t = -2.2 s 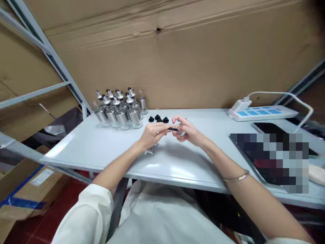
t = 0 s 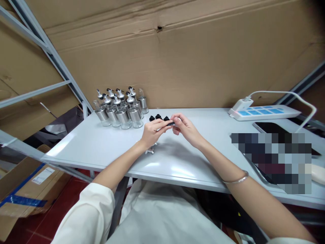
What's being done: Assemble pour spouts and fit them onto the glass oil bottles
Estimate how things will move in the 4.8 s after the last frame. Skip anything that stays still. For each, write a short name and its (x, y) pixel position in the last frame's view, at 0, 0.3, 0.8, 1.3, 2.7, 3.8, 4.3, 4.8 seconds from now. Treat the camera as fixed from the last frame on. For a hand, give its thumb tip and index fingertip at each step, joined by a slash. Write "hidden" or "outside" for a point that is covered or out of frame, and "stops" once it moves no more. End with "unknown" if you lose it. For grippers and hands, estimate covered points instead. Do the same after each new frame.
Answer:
left hand: (171, 128)/(174, 122) (169, 122)/(173, 119) (173, 127)/(169, 126) (173, 127)/(164, 127) (170, 126)/(167, 124) (171, 127)/(166, 126) (171, 125)/(164, 123) (171, 127)/(168, 125)
right hand: (174, 117)/(172, 122) (179, 112)/(176, 119) (176, 115)/(175, 120) (174, 117)/(173, 121) (175, 113)/(173, 120) (172, 117)/(172, 124) (172, 117)/(172, 127) (171, 117)/(172, 129)

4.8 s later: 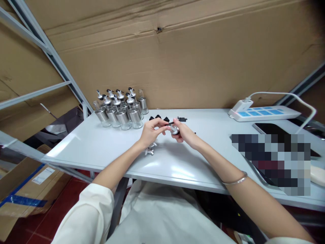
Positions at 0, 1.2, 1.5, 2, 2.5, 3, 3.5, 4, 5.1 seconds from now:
silver pour spout with black cap: (173, 128) (174, 128) (172, 126) (169, 124) (170, 123) (169, 124) (176, 116) (184, 110) (180, 116)
glass oil bottle with steel sleeve: (102, 115) (102, 115) (102, 115) (102, 115) (101, 114) (100, 113) (82, 105) (173, 130) (175, 141)
left hand: (171, 128)/(168, 126) (172, 130)/(172, 125) (168, 125)/(170, 120) (166, 125)/(168, 121) (97, 101)/(87, 98) (105, 110)/(97, 109) (85, 103)/(75, 101) (179, 131)/(170, 119) (183, 145)/(174, 133)
right hand: (170, 118)/(172, 130) (173, 123)/(175, 128) (173, 117)/(170, 123) (166, 130)/(166, 122) (167, 128)/(168, 121) (165, 128)/(167, 122) (172, 121)/(176, 114) (181, 113)/(185, 108) (184, 115)/(184, 108)

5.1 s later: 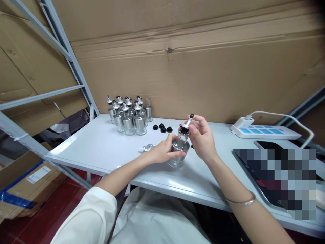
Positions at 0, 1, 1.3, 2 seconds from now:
right hand: (190, 125)/(190, 119) (187, 132)/(188, 123) (184, 133)/(186, 124) (187, 133)/(186, 124)

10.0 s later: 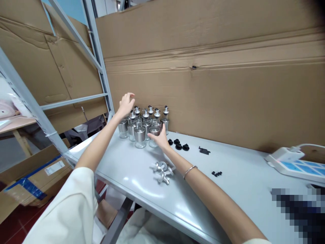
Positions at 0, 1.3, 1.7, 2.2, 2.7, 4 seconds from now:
glass oil bottle with steel sleeve: hidden (118, 90) (127, 131) (131, 129) stops
left hand: (134, 101)/(135, 98) (101, 69)/(111, 70) (122, 116)/(124, 116) (132, 117)/(132, 114) (136, 108)/(137, 109) (112, 118)/(110, 119)
right hand: (149, 133)/(164, 122) (163, 123)/(169, 122) (163, 124)/(168, 125) (163, 125)/(167, 124) (166, 125)/(169, 121) (168, 124)/(170, 123)

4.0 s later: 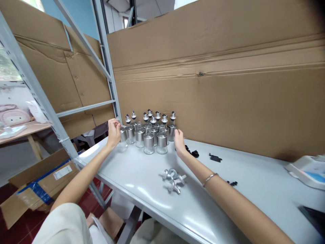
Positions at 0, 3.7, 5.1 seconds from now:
glass oil bottle with steel sleeve: (122, 137) (133, 133) (132, 134)
left hand: (121, 124)/(119, 124) (135, 130)/(129, 121) (126, 127)/(127, 125)
right hand: (176, 130)/(177, 128) (172, 126)/(171, 122) (164, 136)/(167, 124)

